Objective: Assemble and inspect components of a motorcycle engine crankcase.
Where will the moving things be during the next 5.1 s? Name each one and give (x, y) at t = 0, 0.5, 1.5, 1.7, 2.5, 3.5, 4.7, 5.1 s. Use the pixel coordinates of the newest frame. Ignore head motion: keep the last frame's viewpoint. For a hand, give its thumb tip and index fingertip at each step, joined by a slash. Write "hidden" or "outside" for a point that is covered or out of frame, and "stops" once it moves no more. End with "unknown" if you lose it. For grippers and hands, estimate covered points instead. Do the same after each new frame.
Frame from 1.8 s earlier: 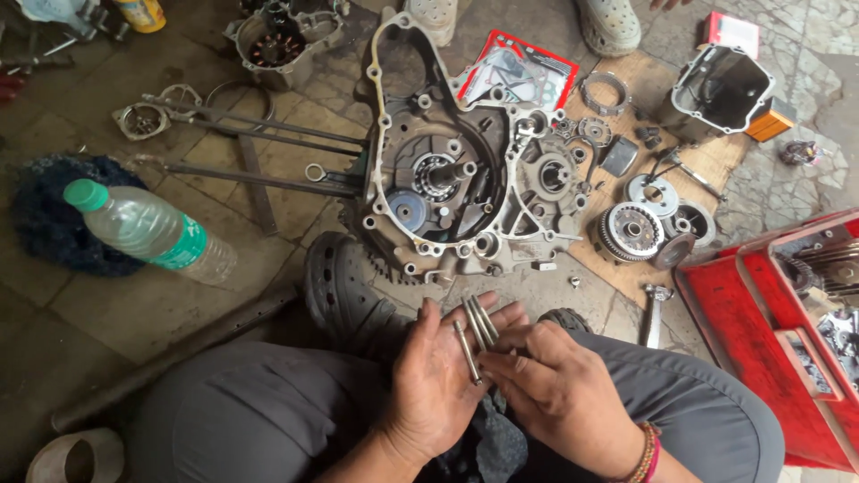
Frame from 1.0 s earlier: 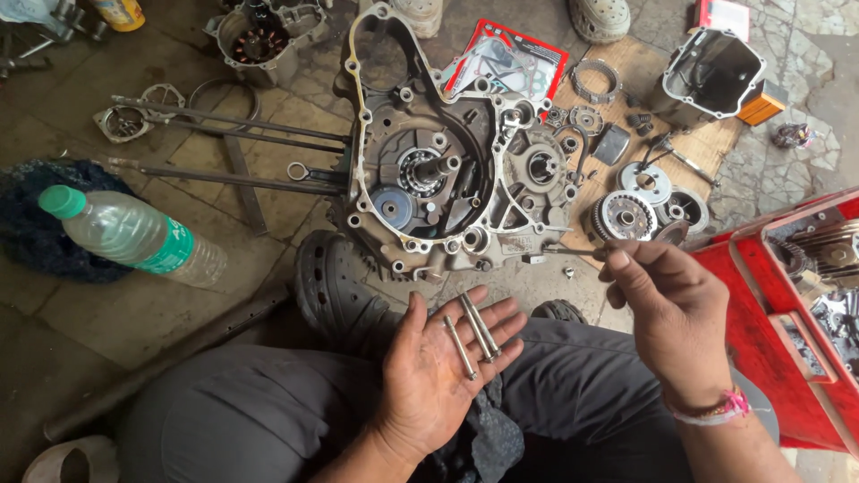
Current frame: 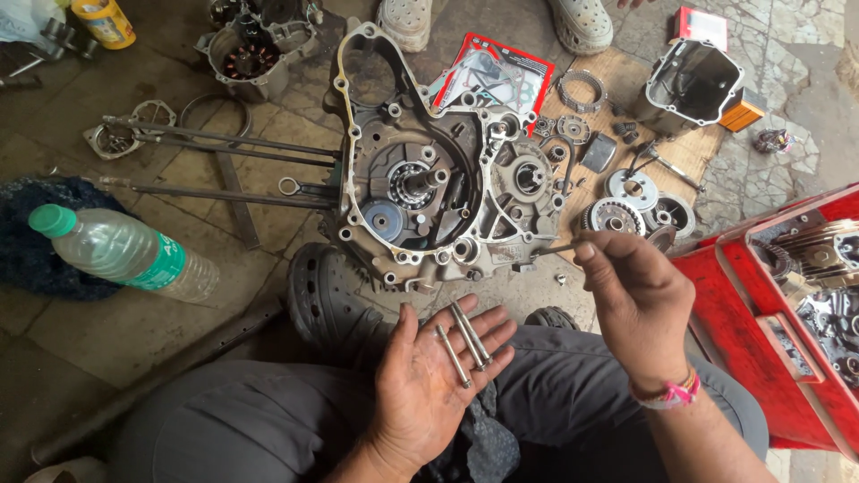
bunch of long steel bolts: (470, 335) (469, 336) (465, 343) (456, 347) (455, 350) (458, 345) (438, 352) (452, 358)
long steel bolt: (556, 250) (540, 255) hidden hidden hidden hidden hidden hidden
shorter steel bolt: (452, 356) (457, 350) (459, 356) hidden hidden hidden (629, 182) (552, 122)
left hand: (399, 305)/(477, 301) (396, 306)/(476, 300) (403, 311)/(477, 310) (405, 311)/(467, 313) (403, 312)/(464, 307) (414, 317)/(470, 312) (424, 313)/(449, 311) (454, 312)/(470, 311)
right hand: (585, 252)/(586, 242) (555, 276)/(553, 263) (487, 391)/(491, 372) (502, 356)/(502, 338) (344, 256)/(342, 235) (485, 397)/(490, 357) (653, 189)/(649, 172) (578, 116)/(582, 100)

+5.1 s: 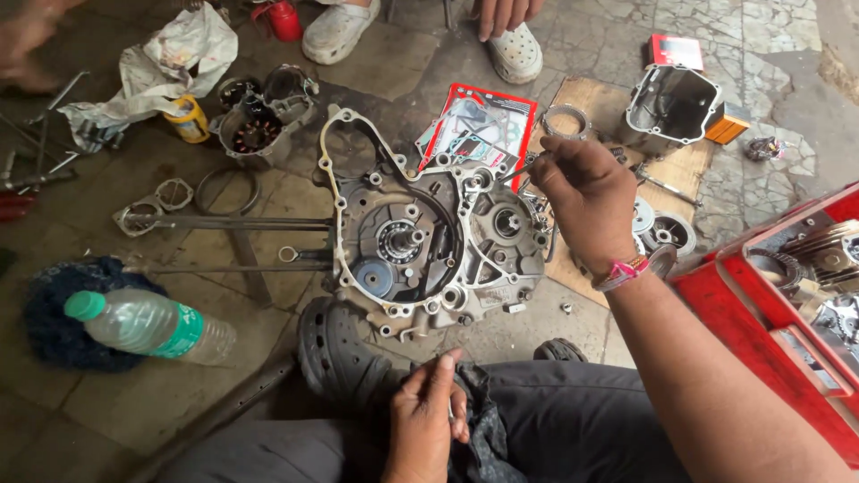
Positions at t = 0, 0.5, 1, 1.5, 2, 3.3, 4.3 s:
bunch of long steel bolts: (451, 409) (401, 370) (335, 318) (359, 297) (303, 314) (312, 334) (357, 328)
shorter steel bolt: (518, 172) (545, 152) (565, 174) (539, 229) (376, 311) (361, 346) (518, 170)
left hand: (448, 362)/(466, 357) (432, 365)/(446, 364) (356, 303)/(337, 288) (337, 279)/(349, 262) (277, 294)/(292, 284) (340, 331)/(346, 323) (353, 343)/(347, 333)
right hand: (540, 164)/(544, 149) (589, 139)/(597, 124) (607, 155)/(603, 145) (570, 201)/(561, 185) (407, 309)/(410, 287) (355, 376)/(360, 341) (514, 172)/(529, 143)

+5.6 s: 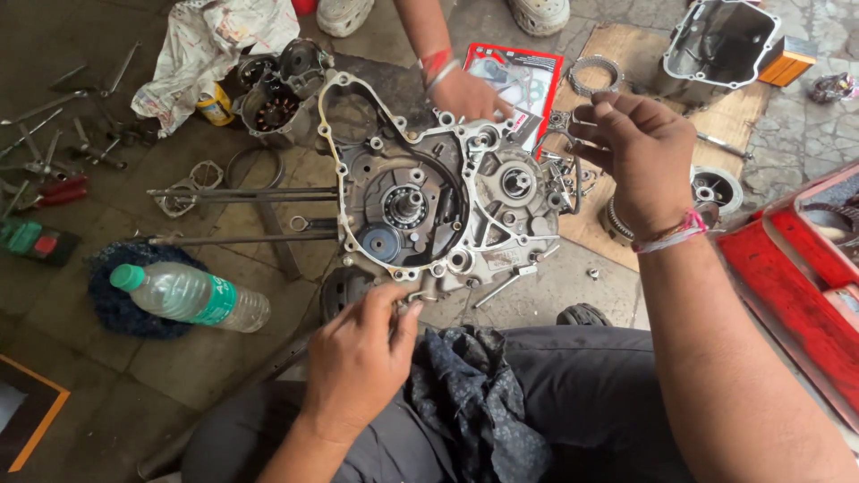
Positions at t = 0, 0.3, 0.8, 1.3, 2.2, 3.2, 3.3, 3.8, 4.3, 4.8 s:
bunch of long steel bolts: (416, 297) (414, 294) (403, 297) (402, 293) (406, 294) hidden hidden (400, 296) (370, 295) hidden
shorter steel bolt: (570, 123) (571, 128) (555, 121) (551, 123) (512, 131) (515, 128) hidden hidden hidden hidden
slim silver T-handle wrench: (503, 284) (503, 284) (503, 284) (503, 284) (503, 284) (503, 284) (503, 284) (503, 284) (503, 284) (492, 302)
left hand: (414, 308)/(398, 294) (410, 296)/(396, 287) (419, 312)/(387, 287) (404, 299)/(382, 293) (406, 296)/(387, 290) (396, 298)/(392, 279) (407, 303)/(383, 280) (399, 301)/(378, 293) (376, 302)/(362, 281) (327, 284)/(323, 270)
right hand: (604, 108)/(592, 101) (597, 111)/(585, 107) (588, 115)/(574, 113) (574, 122)/(568, 118) (516, 140)/(532, 142) (521, 142)/(525, 133) (523, 143)/(531, 145) (460, 305)/(458, 284) (623, 224)/(623, 223) (520, 271)/(532, 286)

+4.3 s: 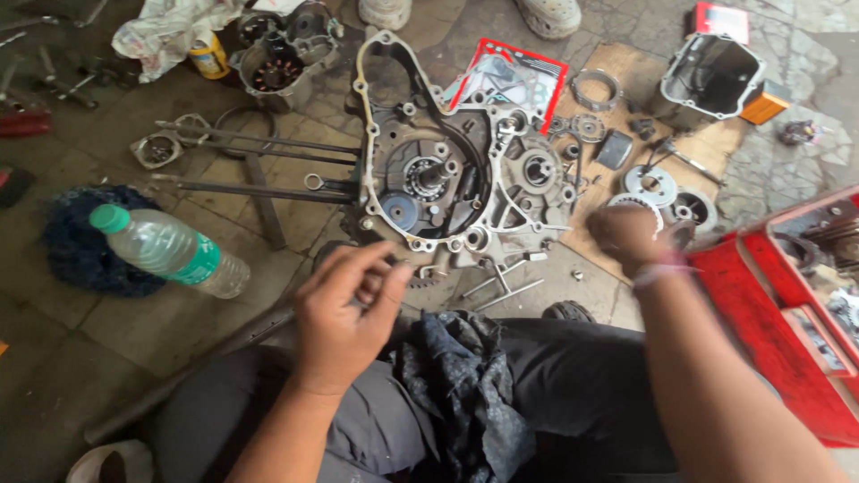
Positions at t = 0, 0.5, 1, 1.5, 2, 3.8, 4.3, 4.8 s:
long T-handle socket wrench: (505, 286) (505, 286) (505, 286) (505, 286) (505, 286) (670, 371) (670, 366) (711, 382)
slim silver T-handle wrench: (486, 282) (482, 292) (615, 268) (616, 271) (606, 296) stops
left hand: (405, 271)/(394, 249) (349, 249)/(344, 236) (312, 231)/(316, 226) (315, 238)/(318, 233) (317, 237)/(316, 229) (761, 459)/(786, 405) (712, 382)/(728, 343) (699, 377)/(724, 332)
right hand: (603, 230)/(603, 230) (504, 266)/(513, 281) (640, 270)/(649, 275) (643, 294)/(647, 293) (627, 286)/(628, 274) unknown

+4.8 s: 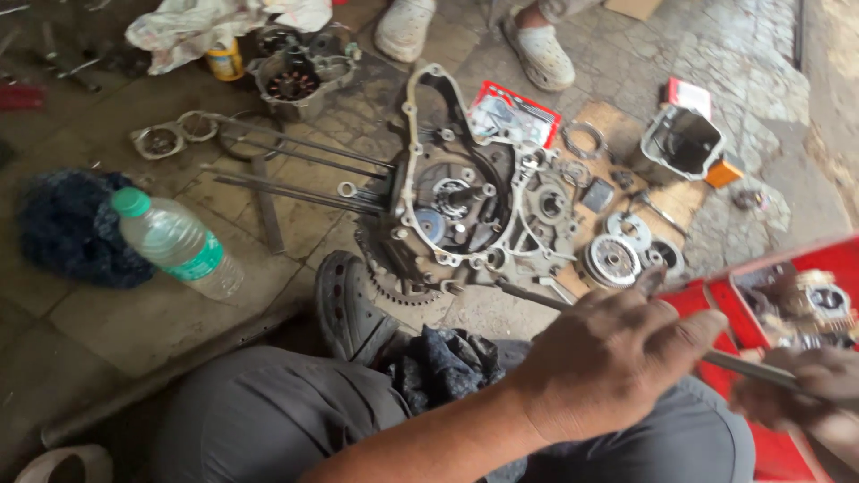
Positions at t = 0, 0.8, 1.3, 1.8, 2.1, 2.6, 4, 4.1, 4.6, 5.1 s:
long T-handle socket wrench: (705, 354) (713, 366) (705, 320) (730, 271) (715, 305) (707, 315) (689, 321) (686, 313) (681, 297) (686, 292)
left hand: (685, 363)/(709, 321) (660, 350)/(700, 310) (666, 318)/(691, 271) (622, 288)/(626, 227) (625, 297)/(631, 261) (620, 299)/(622, 257) (606, 302)/(606, 226) (610, 302)/(606, 225) (605, 299)/(598, 221) (366, 121)/(332, 69)

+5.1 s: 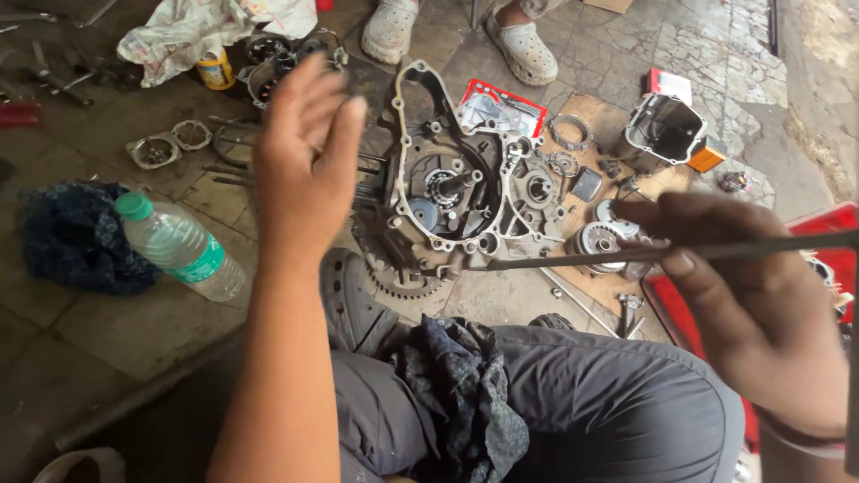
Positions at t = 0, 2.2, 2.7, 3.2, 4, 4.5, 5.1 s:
long T-handle socket wrench: (671, 252) hidden hidden hidden (611, 20) (593, 26) (584, 29)
left hand: (361, 113)/(326, 64) (354, 179)/(345, 181) stops

